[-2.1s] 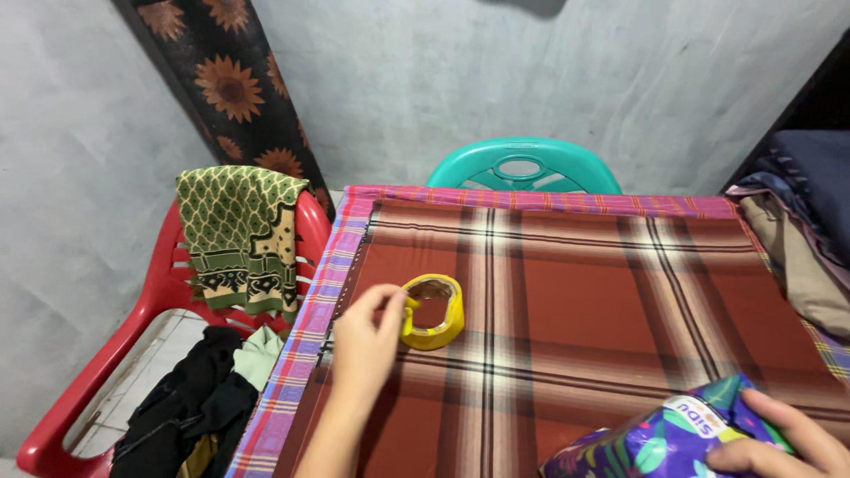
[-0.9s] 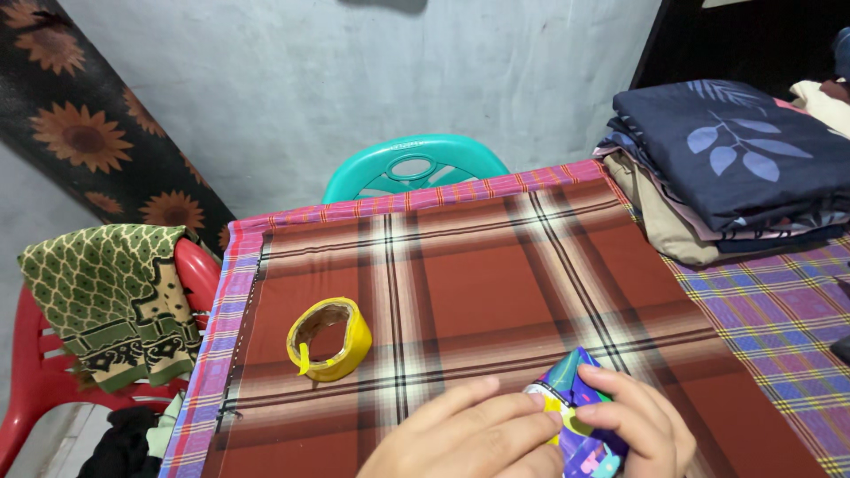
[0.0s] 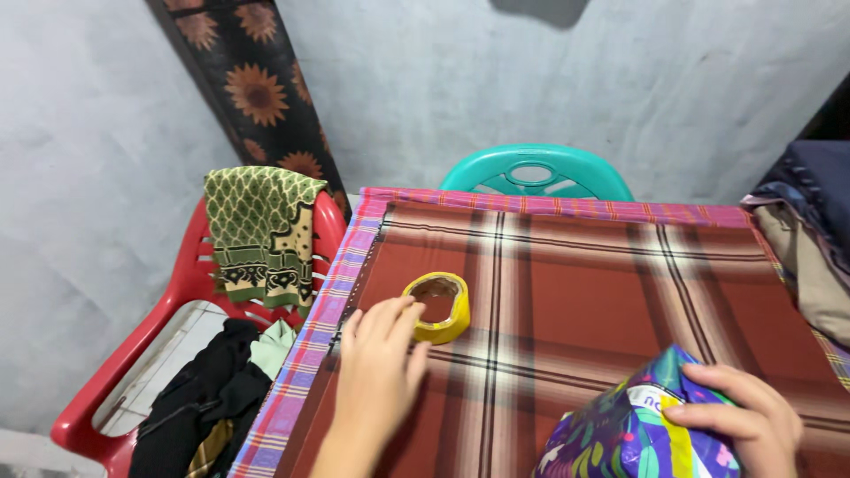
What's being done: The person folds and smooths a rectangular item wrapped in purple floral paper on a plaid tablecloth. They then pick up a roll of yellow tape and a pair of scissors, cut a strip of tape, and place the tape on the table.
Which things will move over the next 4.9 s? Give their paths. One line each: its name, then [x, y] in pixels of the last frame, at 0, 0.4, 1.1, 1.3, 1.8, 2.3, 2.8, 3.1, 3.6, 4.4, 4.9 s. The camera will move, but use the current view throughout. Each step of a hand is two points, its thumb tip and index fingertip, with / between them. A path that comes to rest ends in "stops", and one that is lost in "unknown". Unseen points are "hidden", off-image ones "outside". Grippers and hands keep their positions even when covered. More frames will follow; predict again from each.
package wrapped in purple floral paper: [637, 432] [634, 433] [677, 425] [676, 424] [663, 418] [648, 394] [666, 425] [686, 382] [739, 367] [812, 370] [800, 348]
strip of yellow tape: [679, 441] [661, 439] [678, 469] [673, 466] hidden hidden hidden [725, 334] [758, 301] [822, 290] outside
strip of yellow tape: [413, 304] [408, 297] [704, 402] [685, 402] [648, 402] [622, 402] [702, 356] [757, 324] [799, 288] [845, 328] outside
left hand: [423, 347]/[417, 310] [401, 296]/[403, 292] [679, 427]/[669, 405] [667, 396]/[654, 382] [663, 453]/[647, 404] [681, 425]/[660, 415] outside/[679, 374] [478, 362]/[457, 299] [545, 368]/[543, 318] outside [547, 334]/[521, 273]
right hand: [664, 427]/[677, 404] [683, 474]/[694, 387] [682, 475]/[665, 401] [681, 473]/[655, 404] [665, 460]/[670, 409] [705, 378]/[699, 352] [637, 451]/[720, 367] [660, 416]/[810, 329] [710, 392]/outside [727, 426]/[815, 328] [758, 359]/outside

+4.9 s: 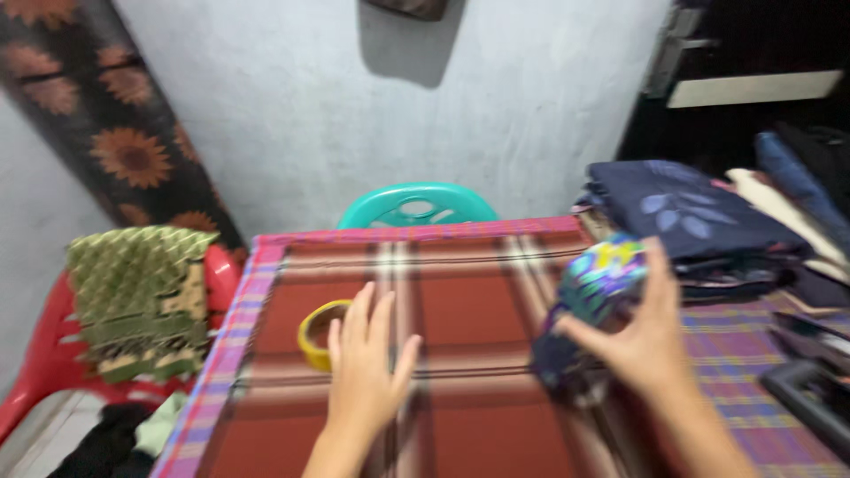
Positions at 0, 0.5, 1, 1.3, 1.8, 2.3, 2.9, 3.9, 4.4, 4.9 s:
package wrapped in purple floral paper: [587, 312] [616, 300] [638, 298] stops
roll of yellow tape: [325, 335] [354, 336] [404, 367] [418, 395] [440, 364] [440, 366] [461, 384] [440, 386] [451, 392] [447, 397]
strip of yellow tape: [603, 258] [639, 249] [661, 255] stops
strip of yellow tape: [624, 252] [663, 250] [685, 257] stops
left hand: [417, 341]/[388, 293] [344, 359]/[340, 341] [364, 366]/[398, 366] [380, 371]/[412, 377] [434, 391]/[425, 358] [430, 383]/[424, 373] [435, 410]/[416, 376] [412, 407]/[401, 354] [417, 412]/[410, 360] [429, 432]/[430, 384]
right hand: [564, 326]/[655, 242] [593, 298]/[643, 280] [487, 366]/[496, 313] [436, 418]/[439, 352] [437, 396]/[456, 338] [437, 397]/[455, 336] [471, 435]/[468, 381] outside unknown

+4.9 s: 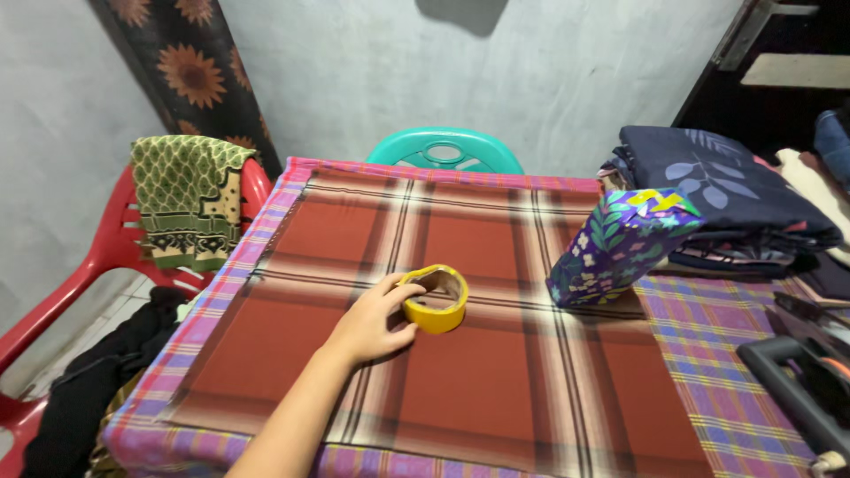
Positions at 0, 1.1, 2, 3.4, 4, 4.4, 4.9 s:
roll of yellow tape: [433, 299] [460, 334] [470, 335] [473, 339] [481, 398] [484, 395] [481, 407]
scissors with black and orange handles: hidden [538, 393] [548, 407] [549, 403] [590, 444] [579, 447] [597, 436]
left hand: [414, 326]/[422, 288] [433, 324]/[446, 329] [461, 343]/[469, 318] [469, 332]/[471, 320] [472, 324]/[471, 331] [474, 333]/[469, 332] [467, 343]/[465, 349]
right hand: [816, 361]/[801, 319] [485, 388]/[506, 368] [482, 395]/[509, 371] [483, 393]/[509, 375] [508, 433]/[529, 406] [498, 423]/[516, 394] [514, 422]/[526, 392]

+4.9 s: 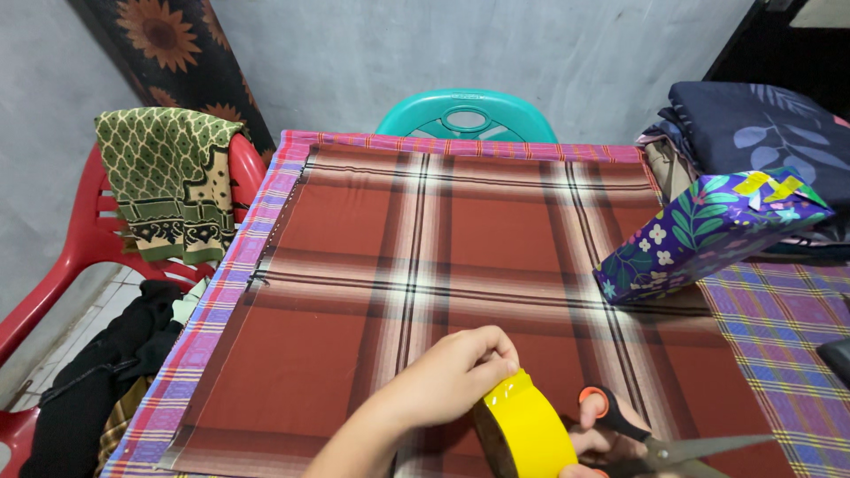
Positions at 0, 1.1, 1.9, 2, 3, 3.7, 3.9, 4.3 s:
roll of yellow tape: [525, 429] [523, 435] [514, 390] [508, 395] stops
scissors with black and orange handles: [656, 454] [647, 440] [628, 402] [609, 417] [598, 419] [620, 408] [593, 386] [574, 367]
left hand: [511, 365]/[508, 371] [528, 372]/[524, 370] [517, 394]/[495, 344] [510, 393]/[502, 364] [517, 386]/[525, 349] [520, 359]/[541, 316] stops
right hand: [558, 437]/[568, 401] [648, 475]/[622, 423] [567, 434]/[577, 411] [529, 443]/[550, 411] [522, 437]/[541, 403] outside/[669, 416] [614, 457]/[639, 373] [602, 425]/[623, 346]

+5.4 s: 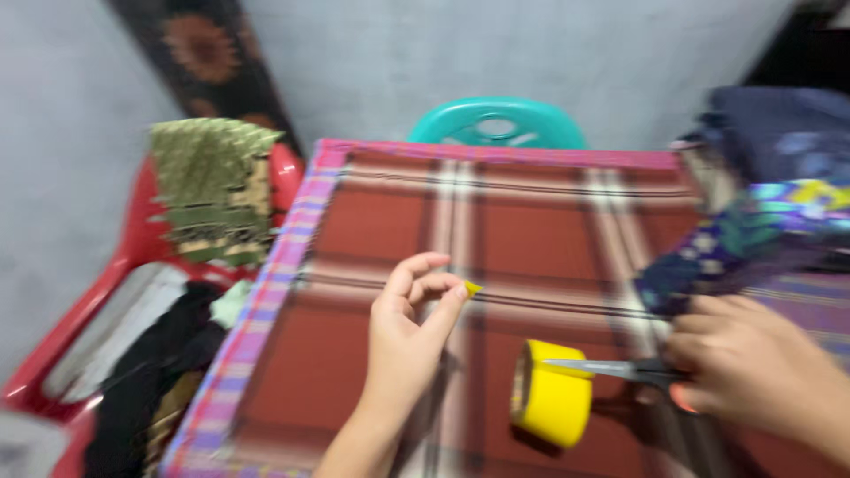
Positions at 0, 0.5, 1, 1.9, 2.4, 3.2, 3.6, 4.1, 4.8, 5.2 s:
roll of yellow tape: [551, 392] [551, 392] [551, 392] [565, 384] [564, 383] [582, 391] [585, 403] [577, 413] [588, 411] [584, 404]
scissors with black and orange handles: [635, 370] [655, 372] [671, 374] [644, 371] [643, 370] [686, 387] [650, 378] [644, 391] [644, 390] [633, 386]
strip of yellow tape: [471, 288] [259, 339] [310, 355] [551, 424] [548, 428] [541, 434] [545, 447] [532, 449] hidden hidden
left hand: [458, 293]/[446, 263] [249, 342]/[246, 306] [301, 369]/[286, 332] [549, 440]/[540, 416] [530, 379]/[522, 353] [572, 355]/[570, 352] [575, 372]/[568, 368] [575, 384]/[571, 380] [589, 381]/[582, 380] [582, 369]/[571, 372]

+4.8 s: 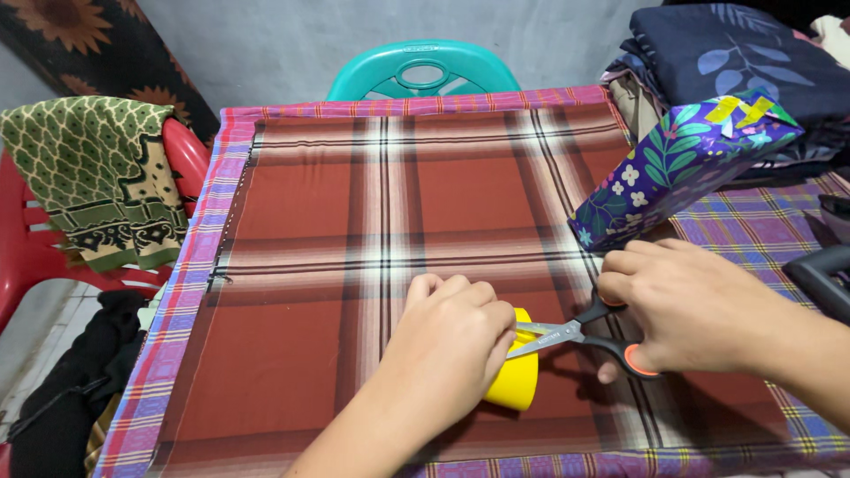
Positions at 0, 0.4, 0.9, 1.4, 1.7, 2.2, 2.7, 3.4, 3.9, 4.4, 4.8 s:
scissors with black and orange handles: [571, 331] [560, 329] [563, 326] [557, 321] [557, 322] [559, 325] [566, 327] [567, 330] [631, 315] [598, 329] [600, 325]
left hand: [510, 334]/[504, 334] [503, 323]/[494, 328] [502, 319]/[494, 325] [498, 321]/[492, 326] [498, 320]/[490, 327] [496, 322]/[489, 327] [514, 343]/[509, 336] [522, 335]/[515, 340] [503, 316]/[493, 323] [474, 299]/[471, 304] [486, 317]/[486, 311]
right hand: [612, 379]/[619, 306] [599, 373]/[608, 305] [598, 378]/[613, 301] [591, 368]/[602, 297] [594, 355]/[607, 303] [616, 344]/[607, 306] [592, 394]/[601, 297] [599, 382]/[606, 296] [555, 351]/[545, 340] [521, 373]/[526, 370] [518, 365]/[528, 349]

